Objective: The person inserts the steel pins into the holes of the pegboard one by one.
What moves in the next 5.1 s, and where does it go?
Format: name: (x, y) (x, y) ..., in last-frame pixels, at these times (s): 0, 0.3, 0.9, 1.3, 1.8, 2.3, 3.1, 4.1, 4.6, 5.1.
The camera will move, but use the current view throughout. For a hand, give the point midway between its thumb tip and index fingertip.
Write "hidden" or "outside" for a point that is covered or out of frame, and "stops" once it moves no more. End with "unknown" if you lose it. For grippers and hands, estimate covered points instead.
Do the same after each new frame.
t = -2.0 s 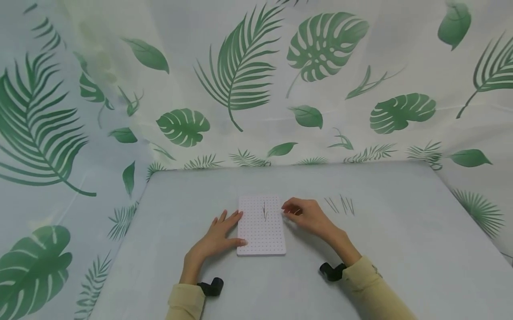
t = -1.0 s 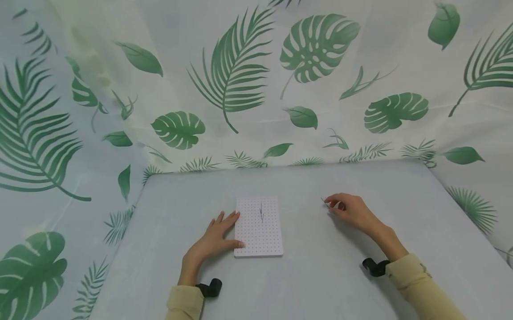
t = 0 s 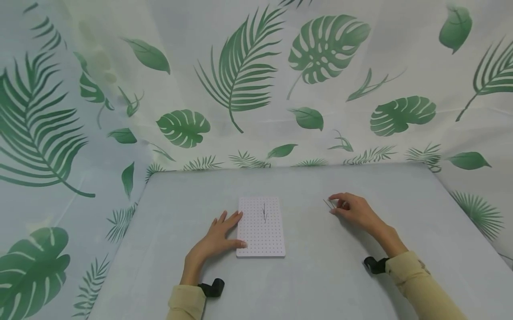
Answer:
thin steel pin: (329, 205) (329, 205) (329, 204) (330, 204) (331, 204) (324, 204) (307, 205) (284, 211) (272, 216) (267, 217)
right hand: (339, 205) (339, 205) (338, 204) (338, 205) (340, 205) (331, 205) (314, 206) (292, 210) (281, 214) (276, 215)

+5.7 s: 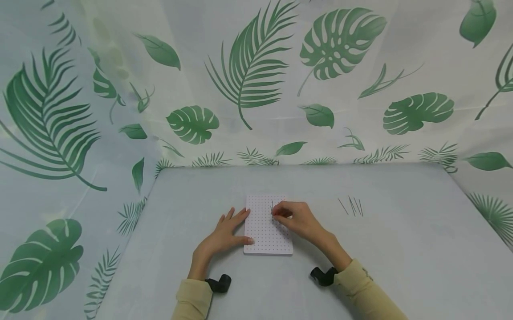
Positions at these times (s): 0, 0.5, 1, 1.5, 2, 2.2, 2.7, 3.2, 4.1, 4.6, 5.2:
right hand: (282, 216) (283, 216) (297, 216) (316, 217) (340, 214) (348, 211) (356, 209) (353, 207) (350, 207) stops

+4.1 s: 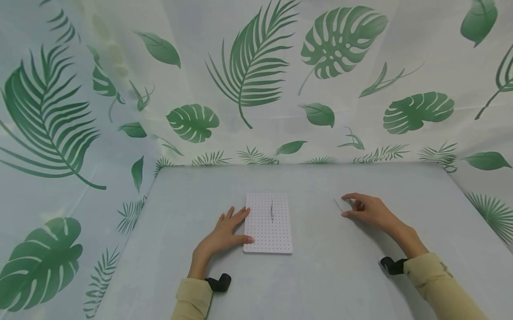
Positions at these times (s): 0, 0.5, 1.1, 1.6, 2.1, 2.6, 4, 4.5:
thin steel pin: (339, 206) (339, 205) (341, 205) (345, 204) (336, 203) (319, 202) (279, 201) (276, 203)
right hand: (350, 206) (348, 205) (349, 206) (354, 204) (344, 203) (326, 200) (287, 199) (285, 199)

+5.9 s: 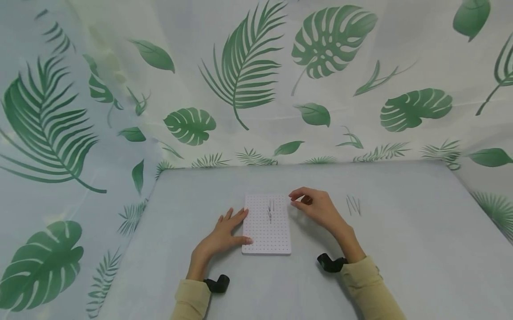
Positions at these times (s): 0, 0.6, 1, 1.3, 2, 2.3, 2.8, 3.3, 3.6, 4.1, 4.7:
thin steel pin: (349, 207) (349, 207) (349, 207) (349, 207) (349, 207) (349, 205) (353, 204) (354, 200) (351, 197) (335, 195) (317, 195)
right hand: (300, 201) (325, 196) (342, 194) (353, 195) (356, 205) (355, 205) (359, 204) (362, 198) (359, 194) (342, 192) (325, 193)

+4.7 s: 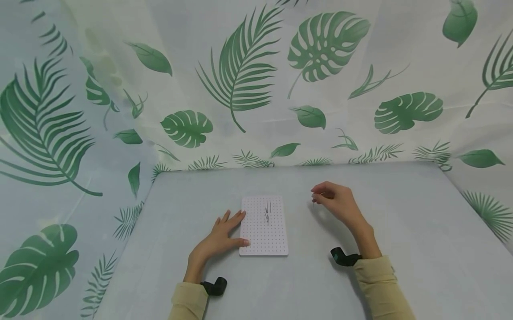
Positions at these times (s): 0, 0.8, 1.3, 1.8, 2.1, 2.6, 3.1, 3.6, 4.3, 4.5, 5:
thin steel pin: (313, 196) (288, 202) (276, 206) (272, 207) (273, 206) (272, 207) (271, 211) stops
right hand: (321, 194) (296, 201) (285, 205) (280, 206) (281, 204) (281, 204) (279, 208) (289, 206) (320, 207) (330, 207) (349, 207)

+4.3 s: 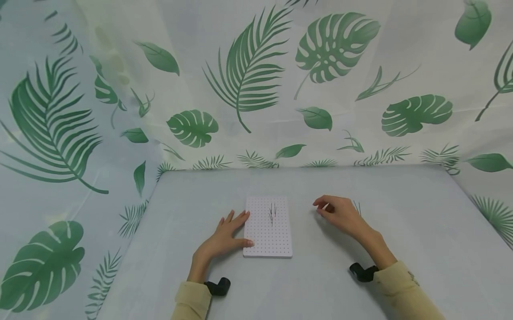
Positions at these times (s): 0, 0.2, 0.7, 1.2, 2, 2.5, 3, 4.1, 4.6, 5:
thin steel pin: (353, 207) (353, 207) (353, 207) (353, 207) (354, 206) (354, 205) (357, 204) (347, 204) (333, 204) (321, 204)
right hand: (325, 209) (335, 209) (354, 209) (363, 205) (361, 206) (361, 206) (365, 203) (355, 202) (342, 203) (330, 204)

